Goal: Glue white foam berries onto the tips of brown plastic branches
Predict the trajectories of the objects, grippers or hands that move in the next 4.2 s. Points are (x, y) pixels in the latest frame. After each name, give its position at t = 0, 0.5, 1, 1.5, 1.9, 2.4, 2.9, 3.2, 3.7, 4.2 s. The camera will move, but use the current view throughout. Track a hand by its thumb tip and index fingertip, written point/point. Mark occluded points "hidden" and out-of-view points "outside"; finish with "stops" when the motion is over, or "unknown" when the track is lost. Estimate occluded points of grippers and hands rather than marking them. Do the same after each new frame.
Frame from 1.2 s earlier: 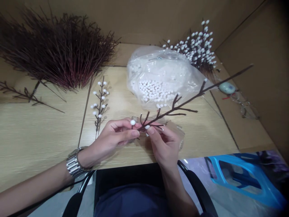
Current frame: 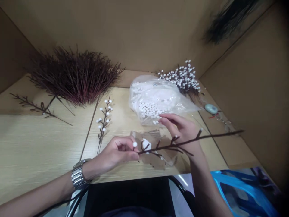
brown plastic branch: (175, 145) (164, 139) (160, 131) (165, 134) (153, 133) (134, 129) (135, 118) (133, 117) (139, 127) (138, 126)
left hand: (141, 157)/(134, 155) (141, 155)/(134, 153) (139, 153)/(135, 152) (138, 147)/(140, 149) (125, 140)/(138, 135) (131, 145)/(130, 145) (129, 139)/(128, 141) (130, 138)/(129, 140) (132, 145)/(129, 149) (133, 144)/(130, 148)
right hand: (161, 120)/(157, 117) (146, 111)/(145, 115) (180, 121)/(174, 120) (204, 123)/(210, 127) (183, 106)/(186, 111) (150, 98)/(152, 105) (170, 124)/(166, 119) (149, 148)/(146, 142) (158, 89)/(155, 98) (150, 88)/(150, 98)

